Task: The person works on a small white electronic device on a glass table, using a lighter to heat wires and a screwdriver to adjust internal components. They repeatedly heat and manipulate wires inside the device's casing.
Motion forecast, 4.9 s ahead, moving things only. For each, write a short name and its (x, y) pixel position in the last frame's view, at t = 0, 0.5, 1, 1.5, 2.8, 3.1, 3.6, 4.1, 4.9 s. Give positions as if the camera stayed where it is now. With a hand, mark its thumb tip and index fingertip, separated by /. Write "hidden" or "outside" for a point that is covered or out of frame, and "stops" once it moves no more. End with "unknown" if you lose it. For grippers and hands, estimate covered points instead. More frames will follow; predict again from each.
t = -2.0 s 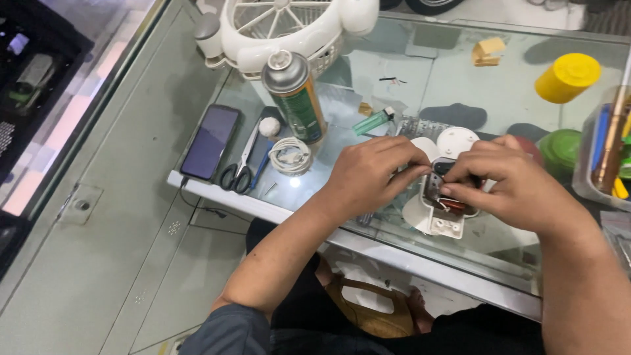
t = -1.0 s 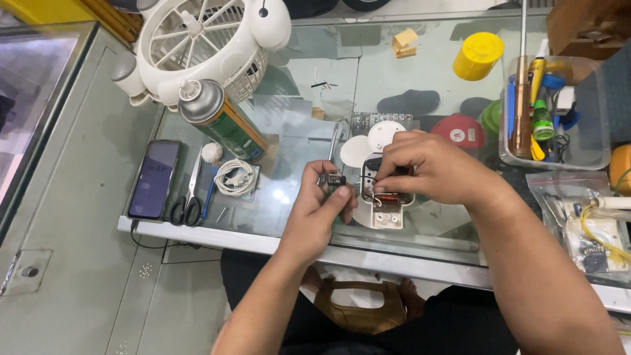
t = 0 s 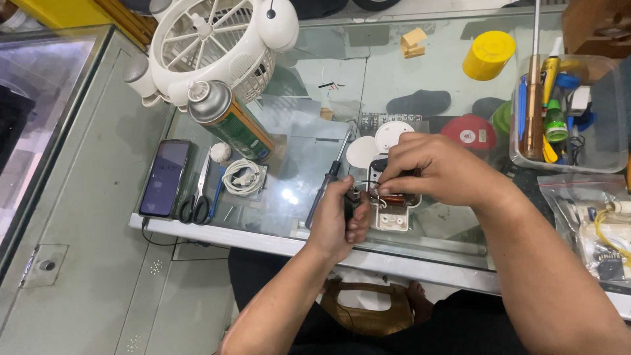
green lighter: (351, 202) (353, 198) (355, 198) (356, 198) (311, 168) (317, 152) (310, 151) stops
left hand: (348, 172)/(355, 214) (353, 176)/(358, 210) (354, 172)/(363, 207) (356, 173)/(363, 208) (301, 157)/(319, 156) (319, 160)/(313, 148) (342, 183)/(345, 168) (356, 176)/(363, 173) (316, 142)/(326, 139)

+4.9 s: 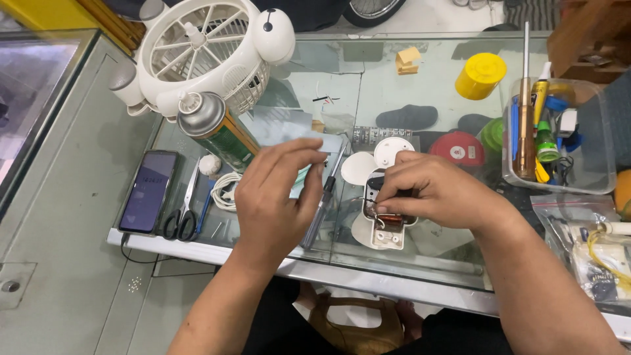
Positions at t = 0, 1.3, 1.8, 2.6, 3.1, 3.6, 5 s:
thin black wire: (370, 202) (380, 191) (381, 191) (376, 189) (377, 191) (383, 188) (383, 192)
left hand: (315, 161)/(326, 158) (373, 192)/(376, 182) (373, 190)/(375, 183) (367, 182)/(370, 181) (360, 195)/(356, 188) (379, 188)/(377, 188) (382, 192)/(367, 194)
right hand: (376, 208)/(375, 211) (384, 196)/(384, 200) (384, 195)/(384, 196) (381, 192)/(381, 195) (385, 193)/(383, 195) (386, 193)/(383, 195) (384, 197)/(384, 205)

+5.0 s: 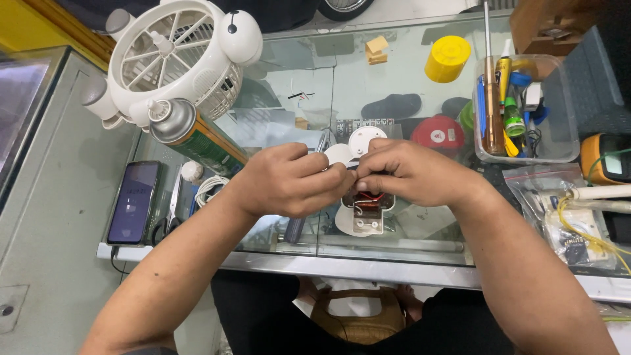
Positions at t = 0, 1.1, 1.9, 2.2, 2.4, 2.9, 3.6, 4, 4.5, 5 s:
left hand: (352, 179)/(338, 182) (342, 181)/(337, 185) (314, 174)/(320, 146) (339, 178)/(342, 189) (344, 182)/(338, 188) (345, 187)/(348, 193) (340, 191)/(346, 186) (337, 185)/(342, 194) (326, 185)/(340, 184) (344, 191)/(345, 186)

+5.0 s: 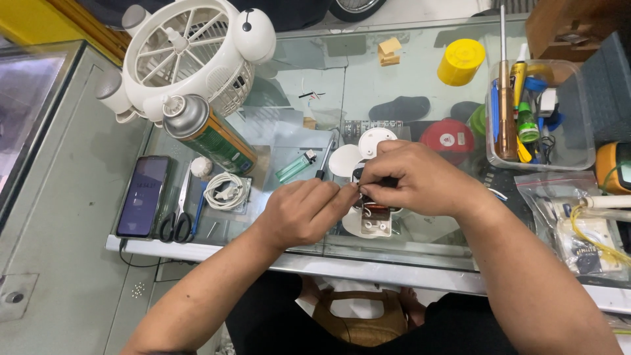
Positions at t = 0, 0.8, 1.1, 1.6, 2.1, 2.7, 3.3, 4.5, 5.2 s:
left hand: (353, 193)/(354, 188) (323, 195)/(344, 174) (343, 182)/(353, 185) (351, 182)/(354, 192) (335, 185)/(349, 182) (354, 188)/(352, 188) (333, 191)/(349, 177) (336, 187)/(346, 186) (351, 182)/(350, 185)

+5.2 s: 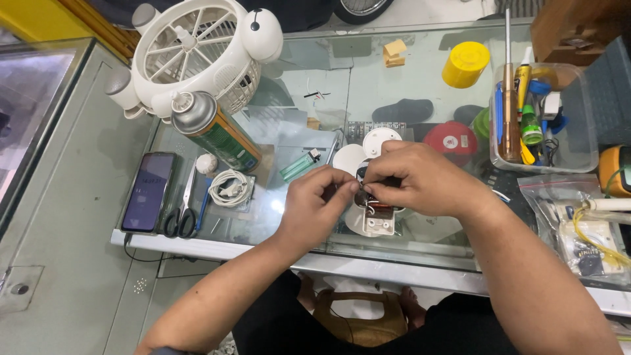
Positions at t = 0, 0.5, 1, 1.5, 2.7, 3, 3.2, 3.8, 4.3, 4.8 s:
left hand: (355, 181)/(354, 184) (339, 176)/(348, 179) (351, 181)/(353, 182) (355, 178)/(363, 190) (354, 181)/(354, 190) (335, 175)/(343, 170) (338, 186)/(358, 184) (357, 183)/(358, 194) (333, 189)/(341, 163) (353, 181)/(353, 181)

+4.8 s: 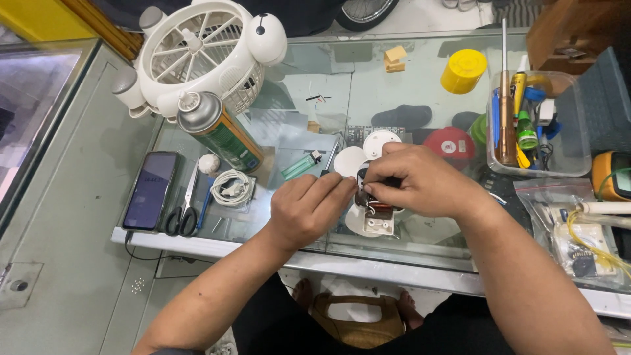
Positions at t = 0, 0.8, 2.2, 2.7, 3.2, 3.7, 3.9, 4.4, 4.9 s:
left hand: (353, 182)/(352, 182) (342, 191)/(352, 186) (340, 187)/(348, 184) (353, 182)/(348, 183) (341, 177)/(358, 192) (351, 183)/(355, 178) (355, 190)/(355, 185) (350, 184)/(358, 201) (346, 182)/(350, 181)

